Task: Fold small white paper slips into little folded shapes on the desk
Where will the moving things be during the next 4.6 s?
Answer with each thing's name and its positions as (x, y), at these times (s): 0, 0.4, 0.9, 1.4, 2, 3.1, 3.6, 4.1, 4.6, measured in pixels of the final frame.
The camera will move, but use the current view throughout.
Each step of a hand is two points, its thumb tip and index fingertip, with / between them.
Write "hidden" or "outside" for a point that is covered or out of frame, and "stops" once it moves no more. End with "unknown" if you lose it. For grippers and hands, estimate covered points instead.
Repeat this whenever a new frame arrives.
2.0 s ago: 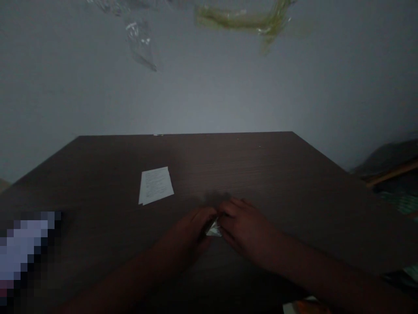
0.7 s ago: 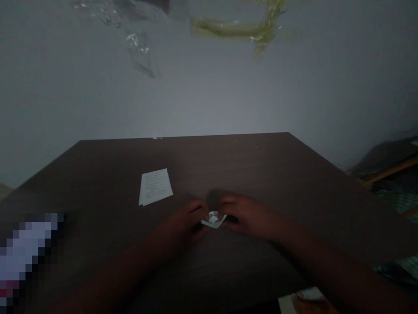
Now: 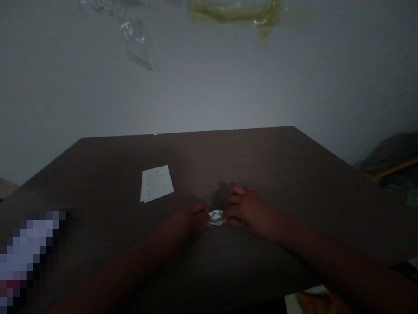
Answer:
small folded paper boat: (216, 218) (215, 217) (215, 216) (222, 225) (223, 228) (205, 175) stops
white printed paper slip: (158, 183) (158, 183) (158, 183) (158, 183) (158, 183) (156, 184) (194, 201) (204, 208) (208, 214)
left hand: (207, 222)/(211, 230) (206, 221)/(213, 226) (210, 222)/(216, 229) (216, 233)/(223, 233) (221, 234)/(222, 235) (187, 197)/(186, 177) (199, 222)/(208, 208) unknown
right hand: (226, 221)/(225, 221) (222, 225)/(218, 221) (220, 222)/(217, 224) (227, 222)/(224, 224) (226, 226)/(228, 231) (216, 224)/(207, 205) (216, 227)/(206, 205) (213, 235)/(203, 215) (213, 247)/(205, 227)

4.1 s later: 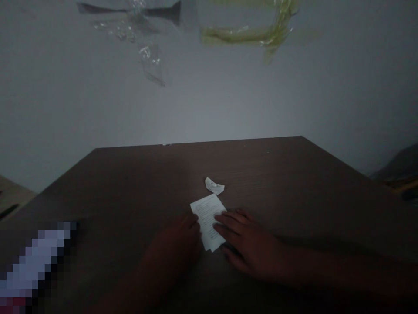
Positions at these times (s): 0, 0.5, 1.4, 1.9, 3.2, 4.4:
white printed paper slip: (213, 222) (216, 228) (234, 237) (229, 225) (217, 220) (225, 227)
white printed paper slip: hidden hidden (192, 215) (182, 205) (177, 207) (177, 207)
right hand: (223, 252)/(212, 229) (223, 267)/(214, 243) (230, 233)/(231, 239) (250, 185)/(262, 200) (240, 235)/(234, 236) (234, 241)/(228, 232)

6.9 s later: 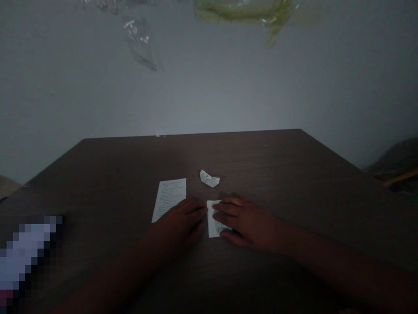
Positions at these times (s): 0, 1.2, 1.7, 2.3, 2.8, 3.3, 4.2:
right hand: (221, 234)/(212, 221) (221, 234)/(213, 220) (221, 234)/(213, 220) (220, 234)/(213, 220) (220, 234)/(213, 220) (221, 234)/(212, 221) (225, 213)/(226, 217)

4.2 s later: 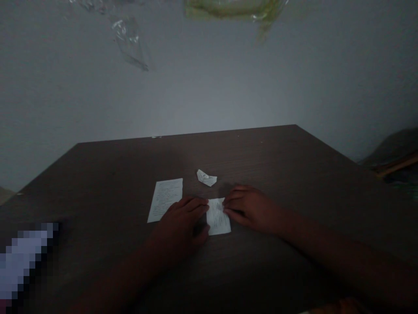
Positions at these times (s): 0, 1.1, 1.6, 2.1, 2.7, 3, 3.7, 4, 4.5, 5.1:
left hand: (203, 226)/(211, 210) (207, 227)/(211, 209) (207, 227)/(211, 210) (204, 226)/(211, 210) (204, 228)/(210, 209) (207, 232)/(214, 210) (212, 236)/(221, 222) (218, 233)/(223, 223) (215, 230)/(223, 221) (213, 229)/(222, 221)
right hand: (224, 211)/(225, 215) (224, 206)/(222, 208) (228, 220)/(220, 202) (225, 205)/(222, 204) (229, 232)/(220, 202) (229, 240)/(220, 205) (229, 201)/(229, 198) (231, 221)/(229, 215) (231, 208)/(233, 205) (233, 203)/(239, 202)

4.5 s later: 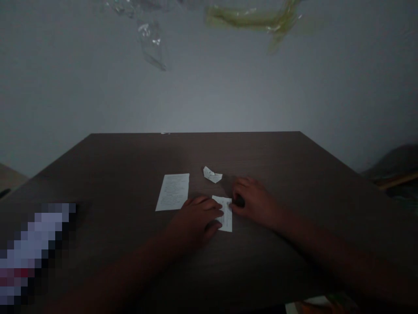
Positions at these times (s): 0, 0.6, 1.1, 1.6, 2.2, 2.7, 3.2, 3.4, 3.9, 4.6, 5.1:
left hand: (217, 223)/(225, 216) (214, 223)/(223, 216) (214, 223)/(226, 214) (213, 223)/(226, 214) (213, 223)/(227, 207) (212, 222)/(227, 206) (213, 223)/(226, 206) (212, 223)/(226, 207) (212, 224)/(227, 207) (212, 223)/(228, 207) (211, 222)/(221, 199)
right hand: (233, 205)/(235, 202) (235, 201)/(241, 199) (234, 198)/(241, 197) (233, 197)/(241, 198) (236, 230)/(240, 225) (233, 197)/(241, 198) (232, 229)/(240, 225) (233, 224)/(240, 222) (233, 202)/(241, 204) (232, 203)/(242, 202) (229, 203)/(231, 199)

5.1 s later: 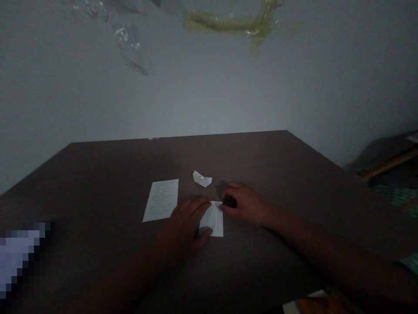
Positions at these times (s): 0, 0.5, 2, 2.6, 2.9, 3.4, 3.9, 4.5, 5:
white printed paper slip: (212, 218) (212, 220) (212, 227) (212, 227) (212, 226) (211, 227) (210, 229) (210, 228) (209, 221)
left hand: (204, 229)/(212, 204) (205, 230)/(207, 198) (203, 236)/(213, 221) (205, 233)/(212, 226) (204, 231)/(212, 227) (205, 233)/(215, 225) (204, 234)/(213, 226) (204, 234)/(213, 221) (209, 225)/(214, 228)
right hand: (221, 208)/(223, 203) (221, 211)/(222, 209) (224, 234)/(214, 231) (223, 232)/(219, 234) (223, 231)/(220, 236) (220, 231)/(216, 231) (219, 233)/(215, 236) (217, 227)/(216, 219) (217, 221)/(218, 218)

